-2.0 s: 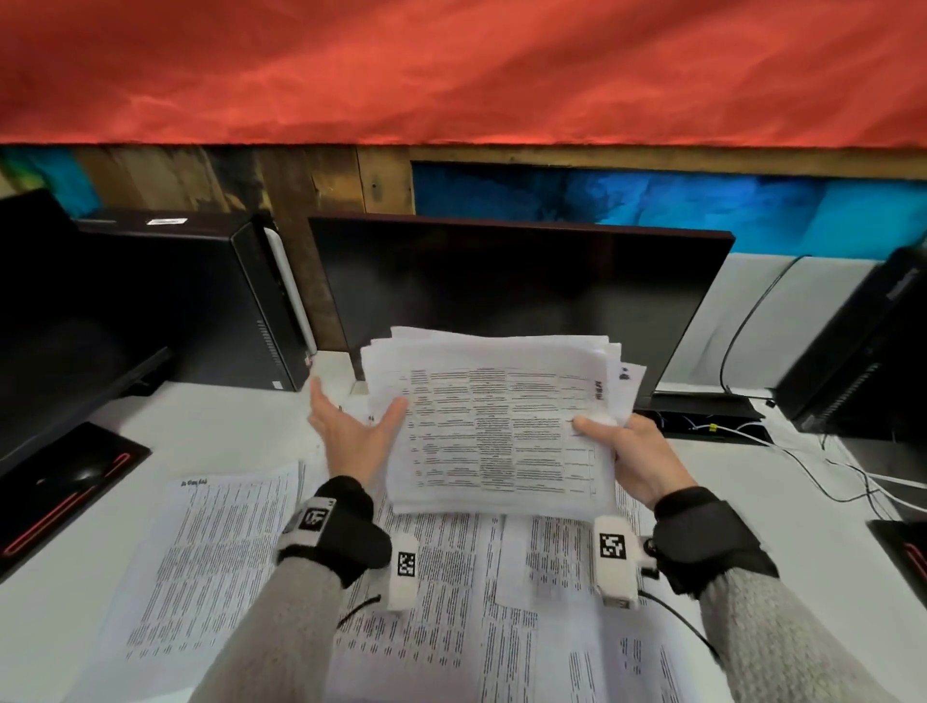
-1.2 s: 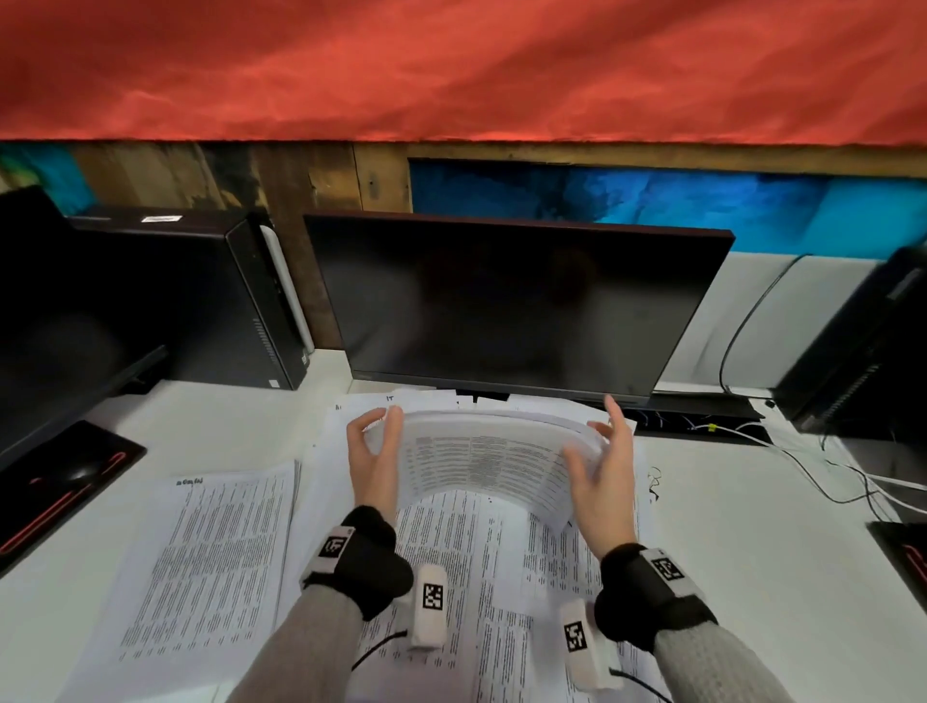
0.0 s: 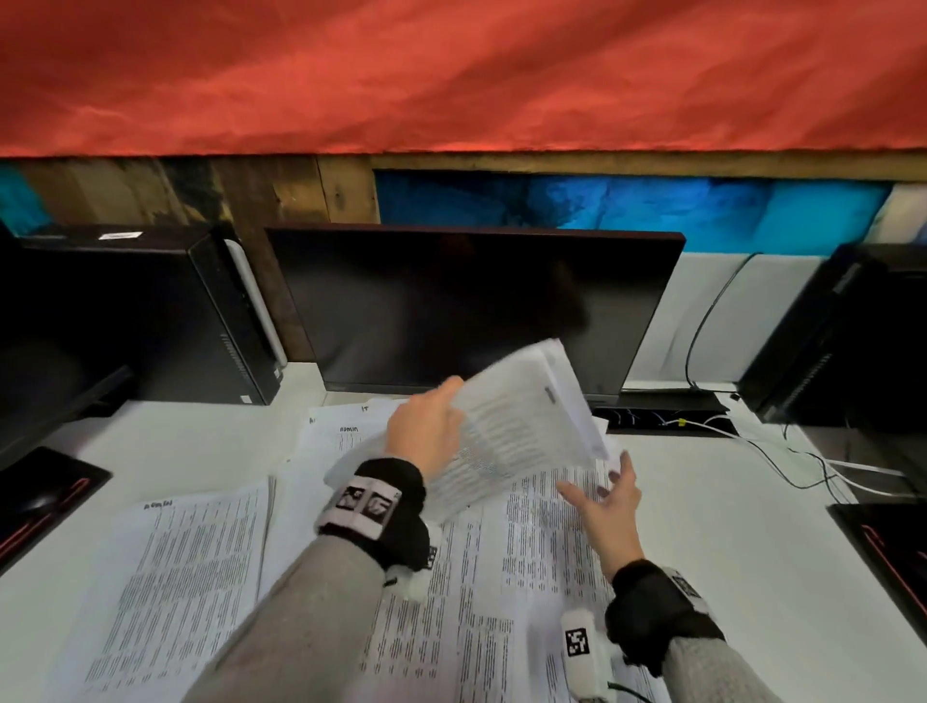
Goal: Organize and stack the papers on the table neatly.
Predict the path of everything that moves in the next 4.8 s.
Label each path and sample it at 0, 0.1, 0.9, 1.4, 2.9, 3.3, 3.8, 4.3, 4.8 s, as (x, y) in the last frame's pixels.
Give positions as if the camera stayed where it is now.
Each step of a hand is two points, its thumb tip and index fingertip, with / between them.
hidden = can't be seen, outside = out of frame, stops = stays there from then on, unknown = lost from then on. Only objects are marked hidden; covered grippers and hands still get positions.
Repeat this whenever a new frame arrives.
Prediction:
stack of printed papers: (492, 432) (494, 425) (475, 450) (465, 457) (167, 586) stops
stack of printed papers: hidden hidden hidden hidden (556, 514) (556, 514) (560, 520) (573, 521) (455, 540)
left hand: (452, 405)/(461, 391) (440, 397)/(445, 379) (423, 449)/(407, 434) (407, 469)/(395, 450) (331, 553)/(294, 538) (358, 577)/(305, 559) (329, 570)/(303, 544) (326, 572)/(303, 555) (324, 556)/(294, 535)
right hand: (558, 482)/(621, 449) (548, 475)/(589, 452) (538, 430)/(531, 367) (537, 412)/(538, 363) (553, 589)/(594, 560) (572, 602)/(632, 575) (631, 578)/(637, 579) (645, 589)/(640, 572) (524, 595)/(531, 584)

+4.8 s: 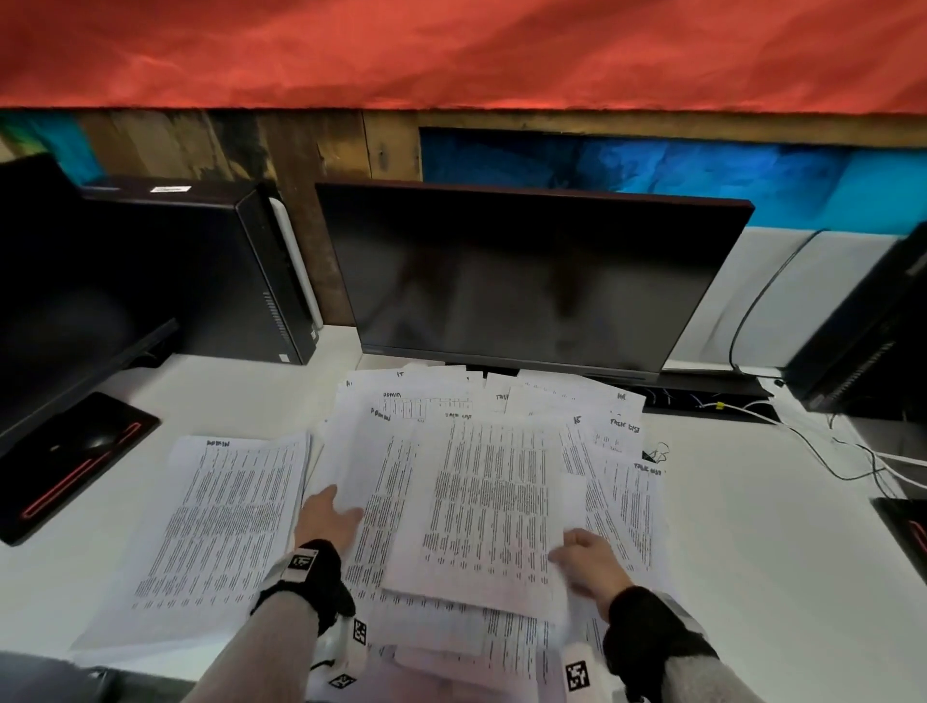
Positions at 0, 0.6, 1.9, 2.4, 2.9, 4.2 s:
stack of printed papers: (485, 504) (511, 514) (547, 507) (535, 505) (509, 516) (519, 337)
left hand: (360, 509)/(331, 489) (436, 519)/(412, 485) (450, 498)/(422, 501) (455, 503)/(452, 483) (439, 452)/(436, 439) (456, 341)/(444, 325)
right hand: (553, 561)/(561, 551) (537, 553)/(581, 542) (579, 530)/(600, 513) (566, 523)/(593, 507) (560, 492)/(562, 475) (576, 351)/(575, 325)

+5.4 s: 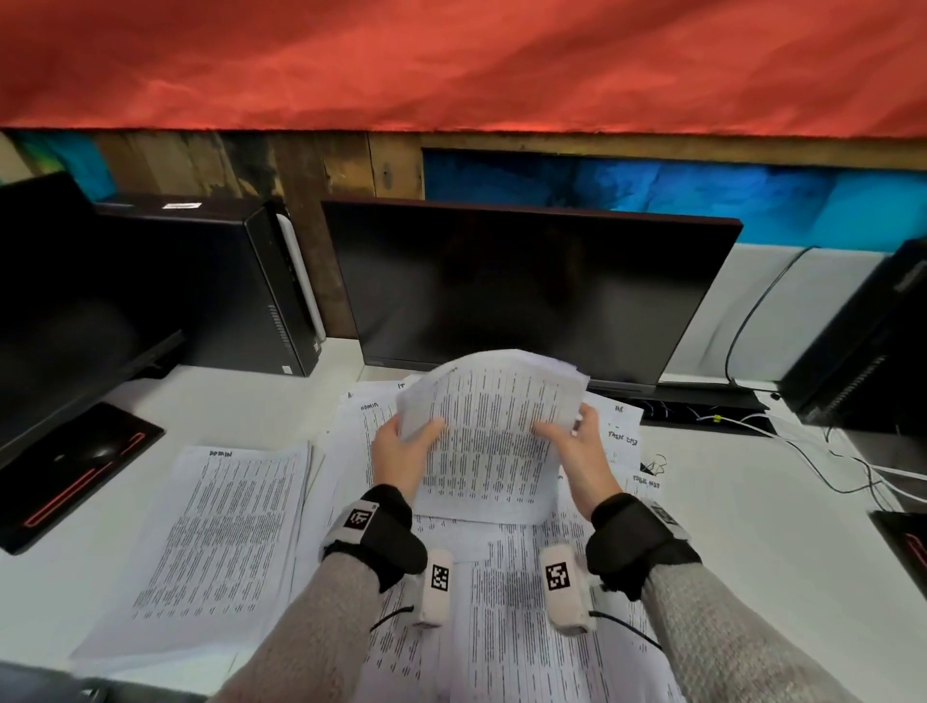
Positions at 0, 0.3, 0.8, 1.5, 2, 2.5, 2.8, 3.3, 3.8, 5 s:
stack of printed papers: (492, 438) (507, 415) (502, 419) (488, 442) (505, 438) (531, 412) (507, 410) (494, 432) (350, 454) (219, 529)
stack of printed papers: (356, 449) (356, 449) (356, 449) (356, 449) (356, 449) (356, 449) (356, 449) (356, 449) (356, 449) (327, 460)
left hand: (442, 418)/(430, 411) (487, 391)/(497, 388) (433, 402)/(416, 382) (405, 383)/(404, 391) (538, 423)/(524, 383) (473, 379)/(471, 361) (453, 416)/(433, 394) (441, 463)/(428, 444) (289, 494)/(291, 467) (348, 511)/(341, 492)
right hand: (539, 423)/(561, 400) (559, 386)/(531, 344) (566, 436)/(563, 415) (587, 452)/(573, 387) (583, 439)/(561, 413) (579, 442)/(604, 419) (546, 433)/(545, 414) (544, 466)/(539, 455) (487, 524)/(502, 502) (448, 534)/(456, 532)

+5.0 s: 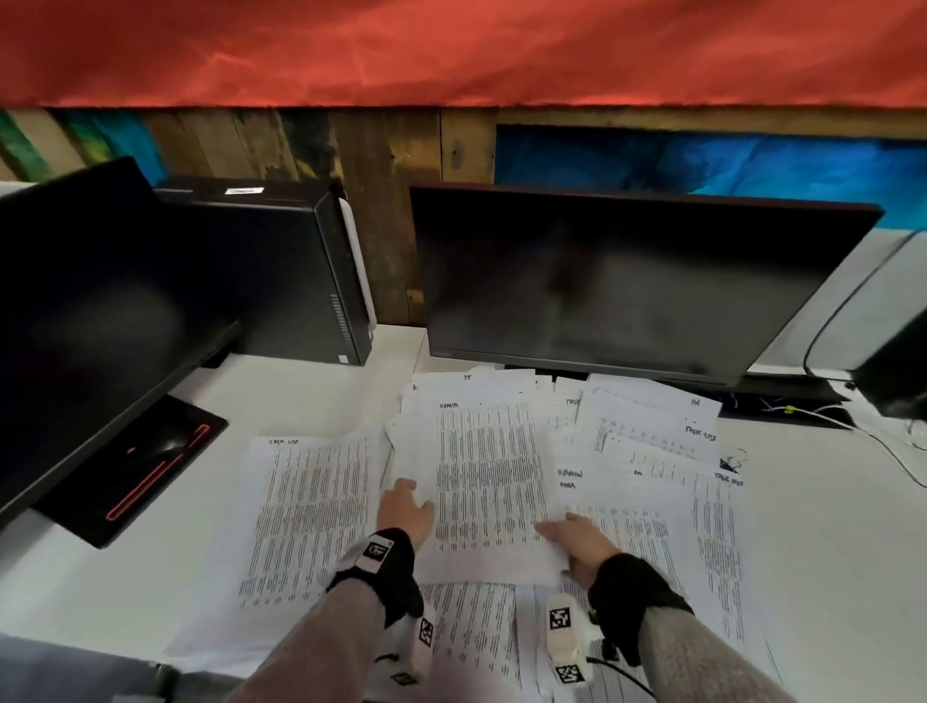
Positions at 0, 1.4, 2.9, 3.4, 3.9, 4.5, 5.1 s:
stack of printed papers: (485, 483) (707, 545) (554, 482) (587, 422) (613, 436) (597, 439) (639, 431)
left hand: (426, 506)/(415, 486) (543, 512)/(522, 492) (446, 492)/(418, 486) (463, 432)/(450, 415) (516, 422)/(493, 408) (512, 415)/(488, 406) (552, 375)/(527, 366)
right hand: (533, 531)/(536, 527) (707, 558)/(705, 560) (551, 513)/(555, 506) (585, 459)/(585, 444) (589, 431)/(595, 407) (581, 414)/(601, 397) (618, 407)/(617, 407)

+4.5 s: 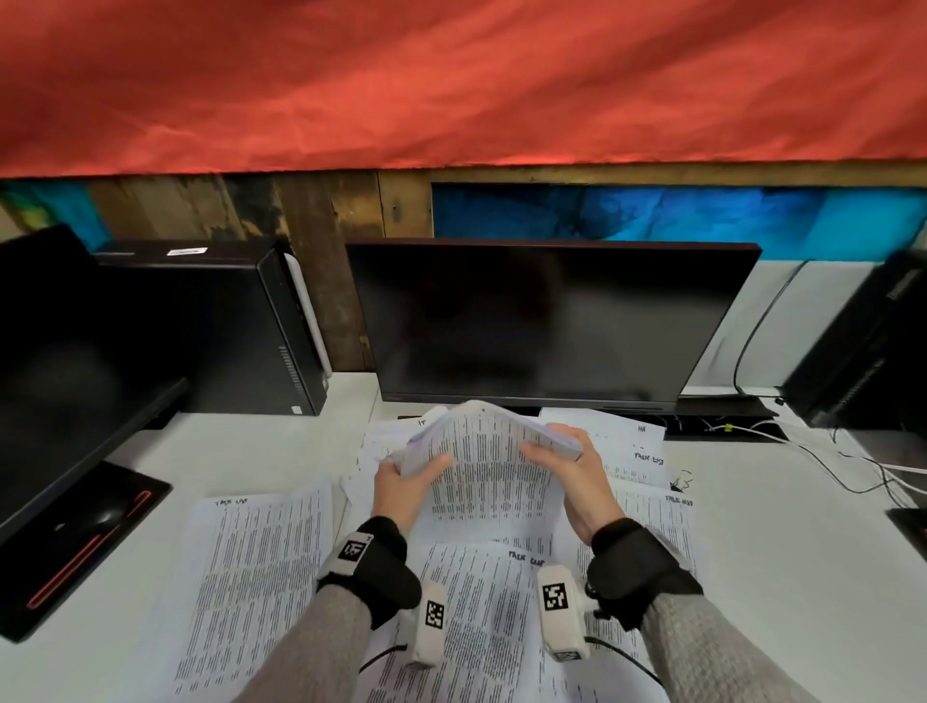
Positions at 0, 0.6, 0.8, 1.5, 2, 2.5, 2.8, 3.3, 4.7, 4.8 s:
stack of printed papers: (485, 475) (508, 459) (514, 459) (503, 471) (509, 476) (526, 418) (507, 441) (483, 477) (345, 494) (310, 528)
left hand: (456, 455)/(435, 447) (488, 414)/(466, 406) (425, 412)/(408, 407) (434, 415)/(423, 419) (456, 413)/(451, 422) (472, 393)/(477, 381) (448, 433)/(434, 410) (440, 499)/(428, 477) (291, 537)/(298, 510) (248, 576)/(252, 558)
right hand: (522, 449)/(541, 430) (553, 439)/(551, 439) (584, 459)/(578, 443) (578, 477)/(578, 428) (603, 490)/(580, 438) (594, 476)/(643, 445) (558, 446)/(554, 425) (528, 497)/(535, 484) (508, 567)/(522, 536) (508, 582)/(522, 551)

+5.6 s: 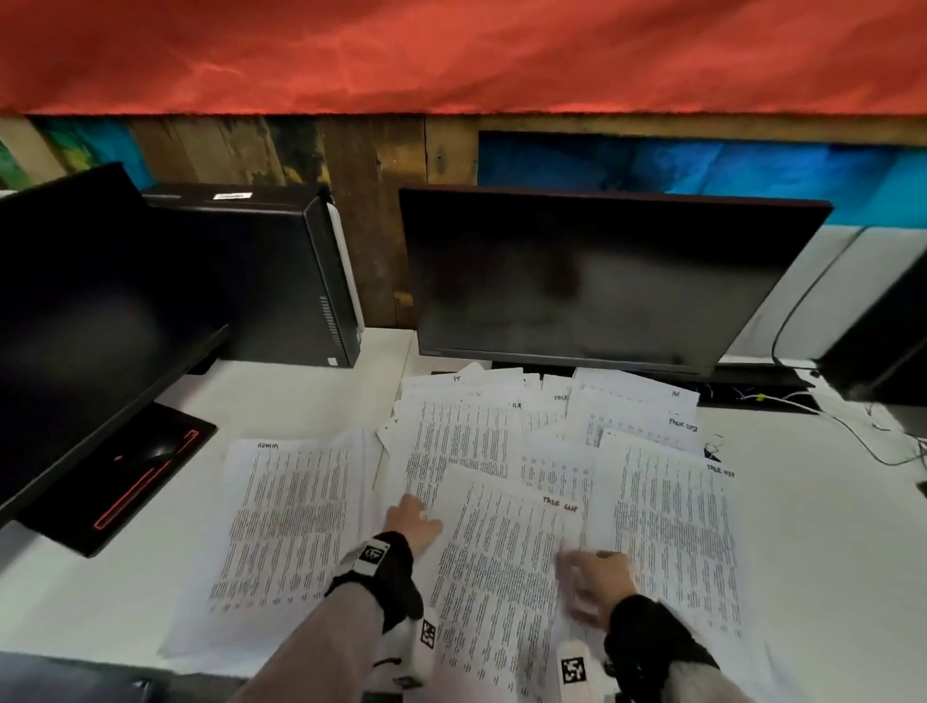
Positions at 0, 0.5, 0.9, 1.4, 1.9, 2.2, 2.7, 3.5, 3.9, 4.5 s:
stack of printed papers: (495, 577) (608, 540) (629, 545) (603, 547) (548, 504) (617, 496) (631, 513) (535, 506) (555, 418) (564, 418)
left hand: (436, 524)/(422, 503) (447, 498)/(421, 483) (455, 524)/(394, 487) (461, 529)/(402, 499) (507, 520)/(471, 484) (493, 502)/(466, 482) (475, 515)/(470, 484) (495, 491)/(467, 463) (510, 390)/(501, 365) (517, 418)/(488, 386)
right hand: (557, 563)/(581, 563) (684, 537)/(692, 540) (704, 555)/(720, 542) (640, 532)/(669, 522) (602, 541)/(610, 528) (692, 539)/(686, 534) (692, 539)/(695, 536) (616, 531)/(617, 513) (617, 427)/(606, 399) (624, 416)/(638, 387)

